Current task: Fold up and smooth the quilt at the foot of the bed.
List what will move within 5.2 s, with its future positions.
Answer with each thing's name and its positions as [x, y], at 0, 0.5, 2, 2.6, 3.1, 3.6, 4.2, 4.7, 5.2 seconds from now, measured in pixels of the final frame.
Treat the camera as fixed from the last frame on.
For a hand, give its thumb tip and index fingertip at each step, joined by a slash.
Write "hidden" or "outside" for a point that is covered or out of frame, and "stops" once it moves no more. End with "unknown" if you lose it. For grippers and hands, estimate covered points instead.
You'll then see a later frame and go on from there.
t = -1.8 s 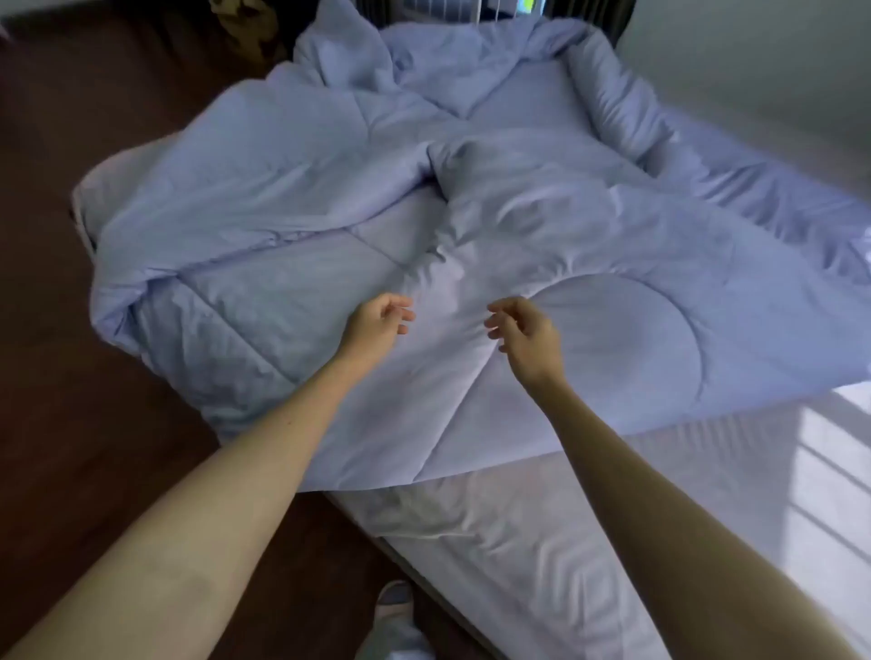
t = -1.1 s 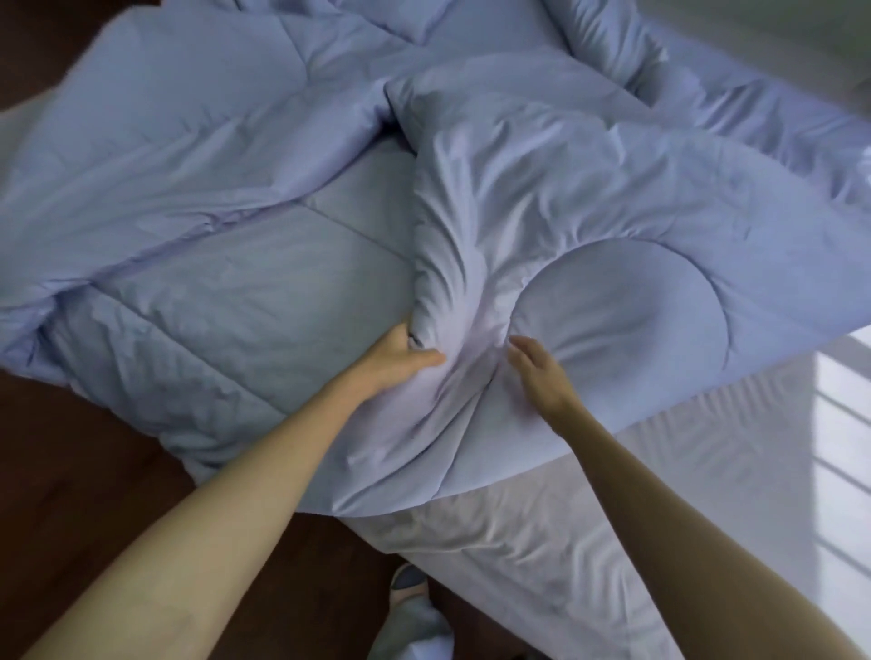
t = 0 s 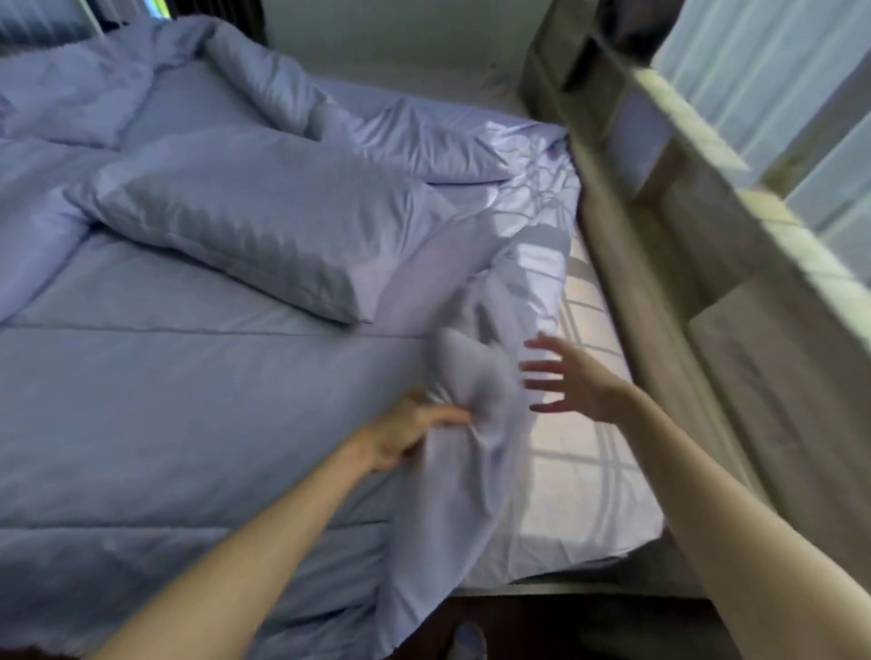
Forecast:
lavender quilt: [259, 354] [426, 394] [225, 307] [225, 307] [225, 307] [201, 332] [134, 335] [127, 356] [89, 336]
left hand: [474, 427]/[475, 423] [644, 569]/[664, 550] outside outside outside outside outside outside outside
right hand: [532, 341]/[515, 355] [700, 485]/[714, 482] outside outside outside outside outside outside outside

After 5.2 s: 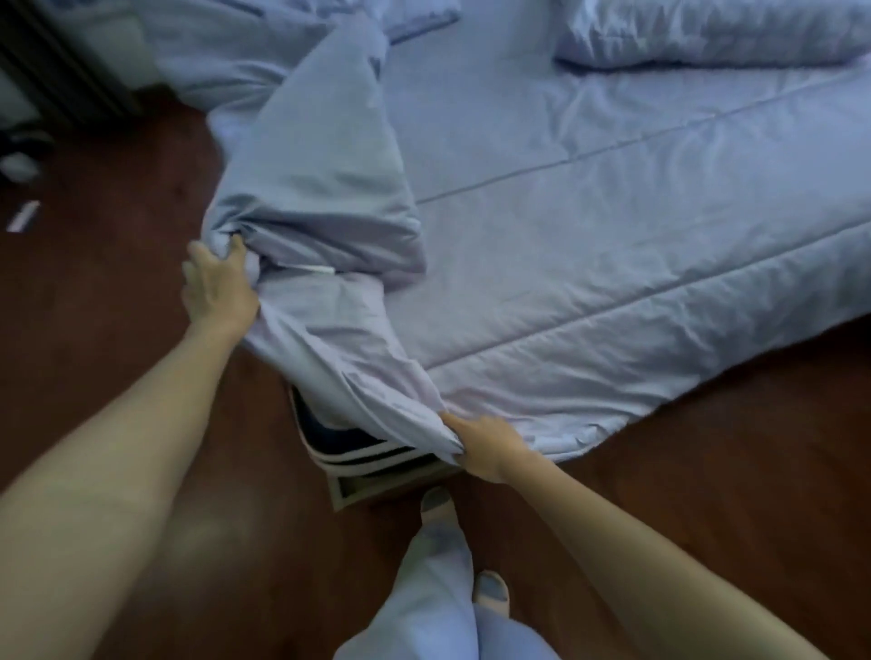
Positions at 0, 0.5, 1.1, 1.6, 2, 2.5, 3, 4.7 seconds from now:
lavender quilt: [517, 204] [433, 242] [480, 206] [486, 155] [486, 155] [486, 155] [486, 155] [418, 124]
left hand: [243, 280]/[236, 234] [170, 544]/[113, 530] [203, 485]/[226, 471] outside outside outside outside unknown
right hand: [456, 454]/[432, 412] [451, 493]/[403, 474] [317, 451]/[320, 414] outside outside outside outside [171, 41]/[187, 46]

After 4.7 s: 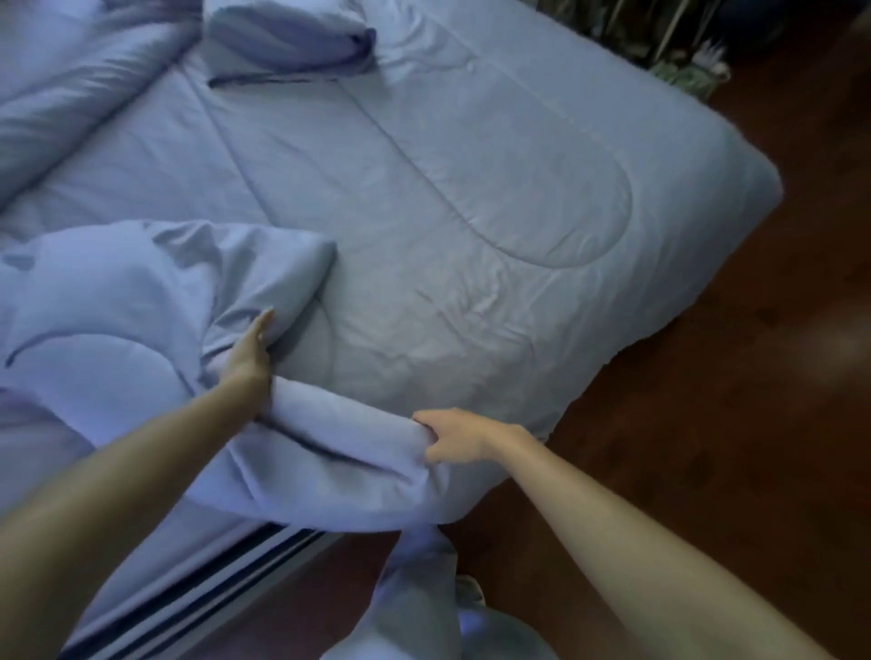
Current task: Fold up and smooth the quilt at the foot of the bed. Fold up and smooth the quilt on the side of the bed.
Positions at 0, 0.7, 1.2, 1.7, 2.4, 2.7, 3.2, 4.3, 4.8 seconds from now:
lavender quilt: [381, 231] [293, 293] [267, 339] [235, 328] [242, 271] [242, 271] [242, 271] [242, 271] [248, 261]
right hand: [422, 464]/[409, 448] [245, 477]/[254, 459] [167, 548]/[178, 492] [106, 550]/[113, 497] outside outside outside outside outside

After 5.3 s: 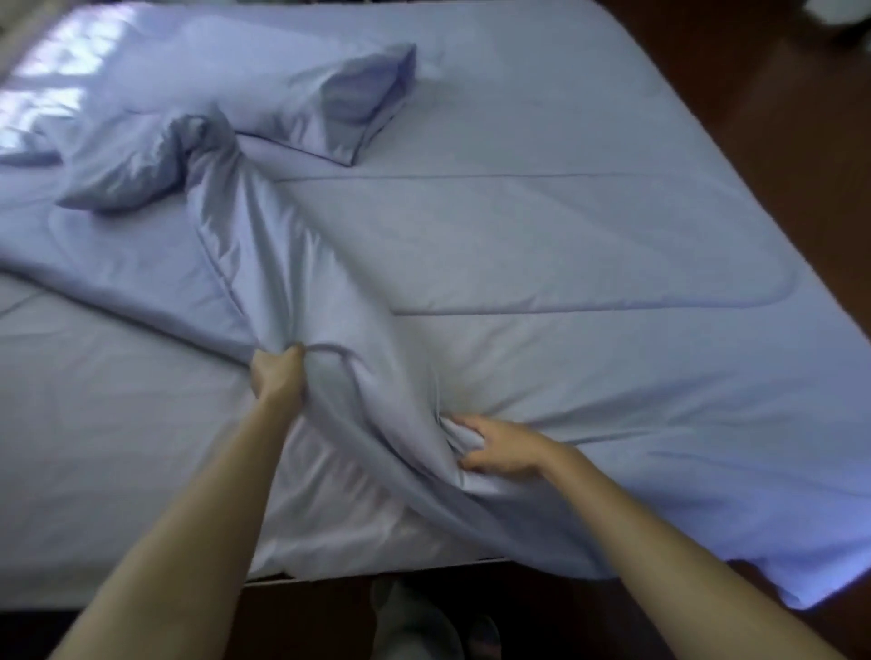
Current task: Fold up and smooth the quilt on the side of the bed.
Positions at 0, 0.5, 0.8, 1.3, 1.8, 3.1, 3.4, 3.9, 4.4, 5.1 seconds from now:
lavender quilt: [476, 259] [442, 294] [416, 302] [397, 308] [338, 302] [144, 328] [100, 367] [211, 356] [270, 368] [154, 345]
left hand: [298, 345]/[276, 352] [223, 624]/[208, 639] [183, 575]/[129, 572] [61, 417]/[12, 421] outside outside outside outside outside outside
right hand: [460, 465]/[444, 413] [421, 515]/[421, 500] [375, 489]/[377, 455] [151, 553]/[182, 481] [134, 522]/[167, 493] outside outside outside [231, 511]/[274, 483] outside

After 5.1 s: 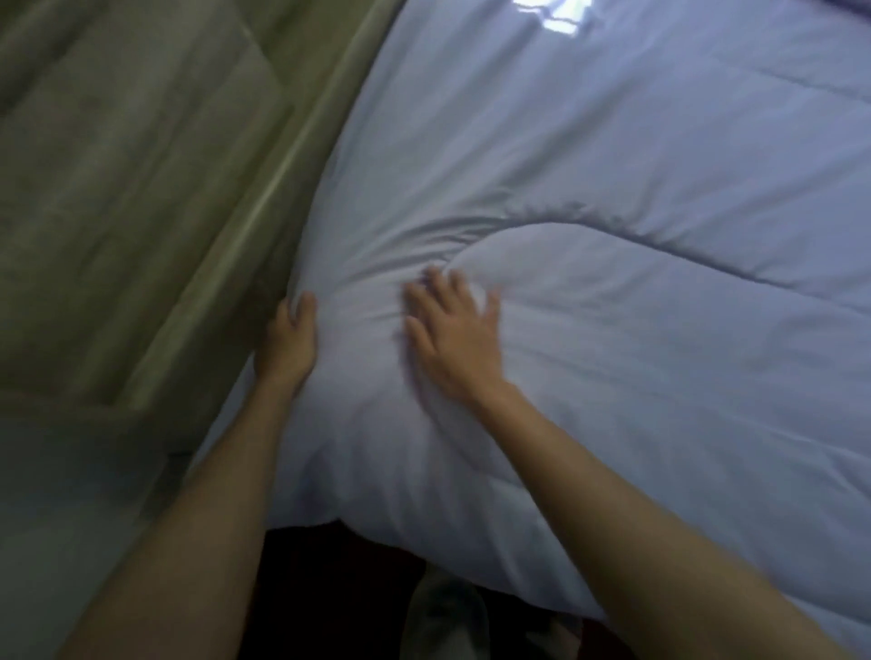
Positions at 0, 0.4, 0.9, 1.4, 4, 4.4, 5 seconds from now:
lavender quilt: [585, 272] [597, 280] [698, 329] [826, 367] outside outside outside
left hand: [310, 301]/[291, 300] [358, 338]/[326, 317] [865, 554]/[843, 488] [813, 452]/[775, 387] outside outside outside
right hand: [402, 320]/[405, 285] [587, 241]/[598, 212] outside outside outside unknown

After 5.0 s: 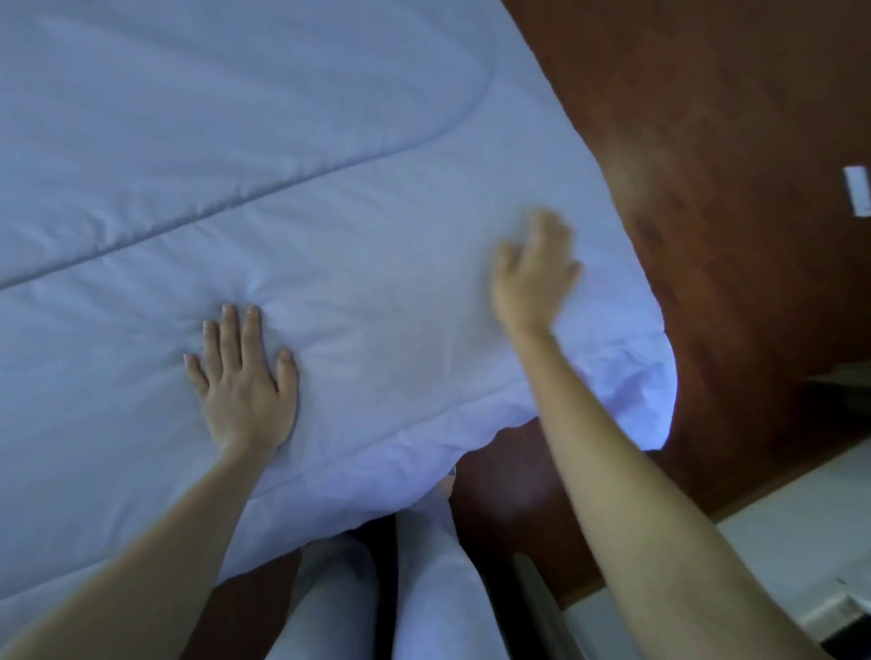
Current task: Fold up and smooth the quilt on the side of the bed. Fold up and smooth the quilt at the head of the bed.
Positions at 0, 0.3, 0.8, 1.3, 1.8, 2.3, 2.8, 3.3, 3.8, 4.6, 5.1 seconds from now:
lavender quilt: [299, 245] [294, 242] [178, 128] [178, 128] [178, 128] [178, 128] [178, 128] [218, 137] [249, 152] outside outside
left hand: [282, 355]/[246, 314] [283, 356]/[246, 316] [385, 354]/[386, 349] outside outside outside [340, 16]/[299, 42] [353, 116]/[328, 167] outside outside outside
right hand: [461, 247]/[482, 206] [418, 277]/[412, 237] [557, 304]/[554, 292] outside outside outside outside [264, 67]/[223, 81] outside outside outside

